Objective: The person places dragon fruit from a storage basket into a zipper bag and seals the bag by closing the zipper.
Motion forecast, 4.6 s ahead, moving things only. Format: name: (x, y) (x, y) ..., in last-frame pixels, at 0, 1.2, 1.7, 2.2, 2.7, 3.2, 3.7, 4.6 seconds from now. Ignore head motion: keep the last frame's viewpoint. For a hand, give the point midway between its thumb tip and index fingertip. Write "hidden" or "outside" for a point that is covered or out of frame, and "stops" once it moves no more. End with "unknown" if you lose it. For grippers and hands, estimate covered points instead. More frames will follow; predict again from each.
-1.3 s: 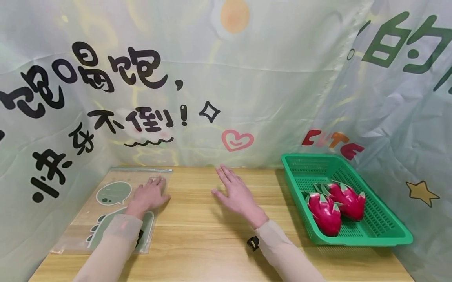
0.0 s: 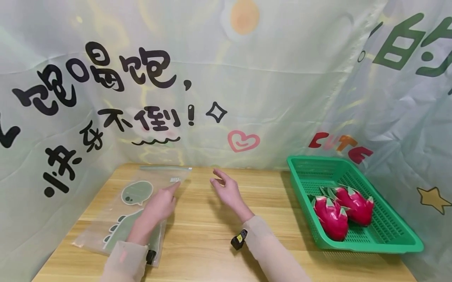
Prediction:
clear zipper bag with dinosaur print: (134, 211) (175, 215) (196, 212) (202, 213) (201, 215) (200, 213) (211, 215) (209, 210)
left hand: (179, 189) (221, 202) (218, 185) (218, 170) (216, 177) (219, 179) (232, 187) (233, 191)
right hand: (216, 174) (226, 178) (243, 176) (246, 187) (239, 200) (246, 191) (246, 177) (243, 187)

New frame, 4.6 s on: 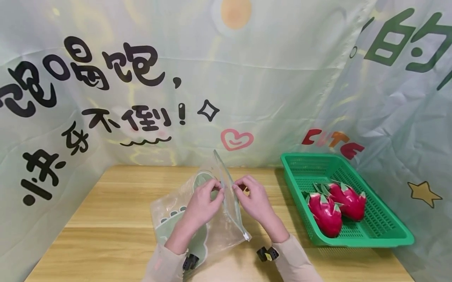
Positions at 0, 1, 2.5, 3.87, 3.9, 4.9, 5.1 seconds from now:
clear zipper bag with dinosaur print: (203, 213) (210, 199) (206, 197) (194, 199) stops
left hand: (227, 191) (203, 182) (199, 179) (202, 179) stops
right hand: (237, 187) (257, 180) (247, 186) (327, 192) (327, 192) (319, 207) (318, 208)

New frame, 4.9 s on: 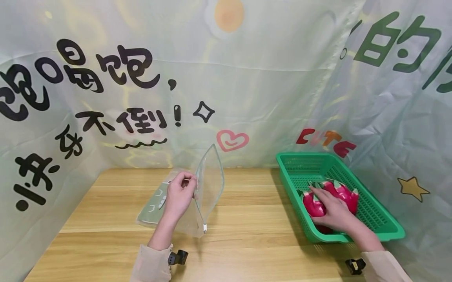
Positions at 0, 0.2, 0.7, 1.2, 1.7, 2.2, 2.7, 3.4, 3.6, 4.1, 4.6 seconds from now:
clear zipper bag with dinosaur print: (191, 200) (190, 200) (190, 200) (191, 200) (194, 201) (195, 201) (198, 203) (202, 206) (202, 205) (200, 206) (194, 197)
pink dragon fruit: (319, 210) (319, 210) (319, 205) (321, 198) (316, 187) (302, 177) (277, 176) (247, 181) (238, 186) (233, 193) (236, 194)
left hand: (199, 180) (200, 179) (199, 180) (201, 180) (204, 181) (206, 182) (210, 183) (217, 187) (217, 188) (216, 186) (215, 183)
right hand: (314, 205) (313, 205) (314, 202) (320, 194) (320, 185) (308, 176) (283, 173) (252, 178) (244, 181) (237, 187) (241, 187)

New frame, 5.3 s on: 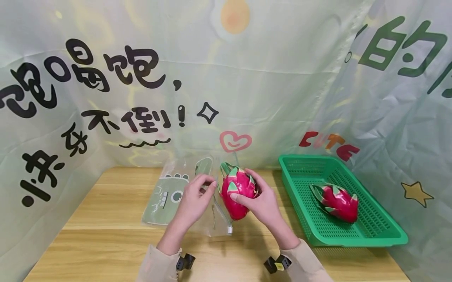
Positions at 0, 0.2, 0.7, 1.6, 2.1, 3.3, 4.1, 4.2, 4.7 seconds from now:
clear zipper bag with dinosaur print: (191, 194) (191, 194) (198, 196) (202, 201) (204, 201) (216, 192) (220, 186) stops
pink dragon fruit: (238, 192) (237, 191) (234, 191) (222, 210) (223, 210) (217, 209) (211, 212) stops
left hand: (221, 185) (223, 186) (226, 187) (225, 187) (224, 186) (205, 169) (201, 158) (203, 159) (207, 165)
right hand: (242, 183) (240, 182) (233, 185) (221, 197) (248, 194) (250, 175) (257, 157) (259, 159) (266, 170)

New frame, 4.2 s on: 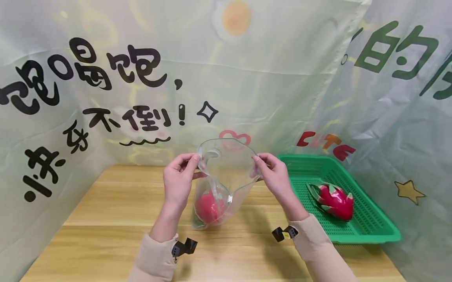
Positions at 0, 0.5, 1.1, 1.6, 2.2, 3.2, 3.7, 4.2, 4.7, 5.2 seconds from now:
pink dragon fruit: (336, 201) (336, 201) (336, 201) (336, 201) (333, 201) (333, 201) (333, 201) (332, 195) (327, 183) (313, 179)
left hand: (204, 157) (208, 163) (211, 165) (212, 166) (211, 166) (211, 165) (211, 166) (212, 166) (213, 166) (217, 168)
right hand: (257, 158) (264, 168) (304, 174) (329, 182) (330, 194) (330, 203) (330, 204) (328, 197) (324, 186) (309, 183)

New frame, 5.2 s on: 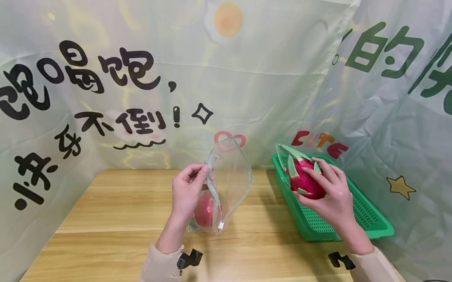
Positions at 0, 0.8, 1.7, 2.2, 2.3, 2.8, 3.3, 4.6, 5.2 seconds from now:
clear zipper bag with dinosaur print: (219, 188) (222, 191) (221, 198) (221, 200) (221, 201) (220, 200) (221, 199) (215, 201) (215, 197)
pink dragon fruit: (307, 178) (292, 181) (265, 196) (259, 194) (255, 192) (251, 185) (253, 175) (228, 183) (225, 178)
left hand: (212, 169) (218, 172) (225, 175) (227, 177) (229, 178) (223, 175) (226, 177) (217, 173) (205, 171)
right hand: (304, 182) (291, 187) (264, 201) (255, 192) (251, 188) (243, 177) (250, 161) (220, 183) (220, 171)

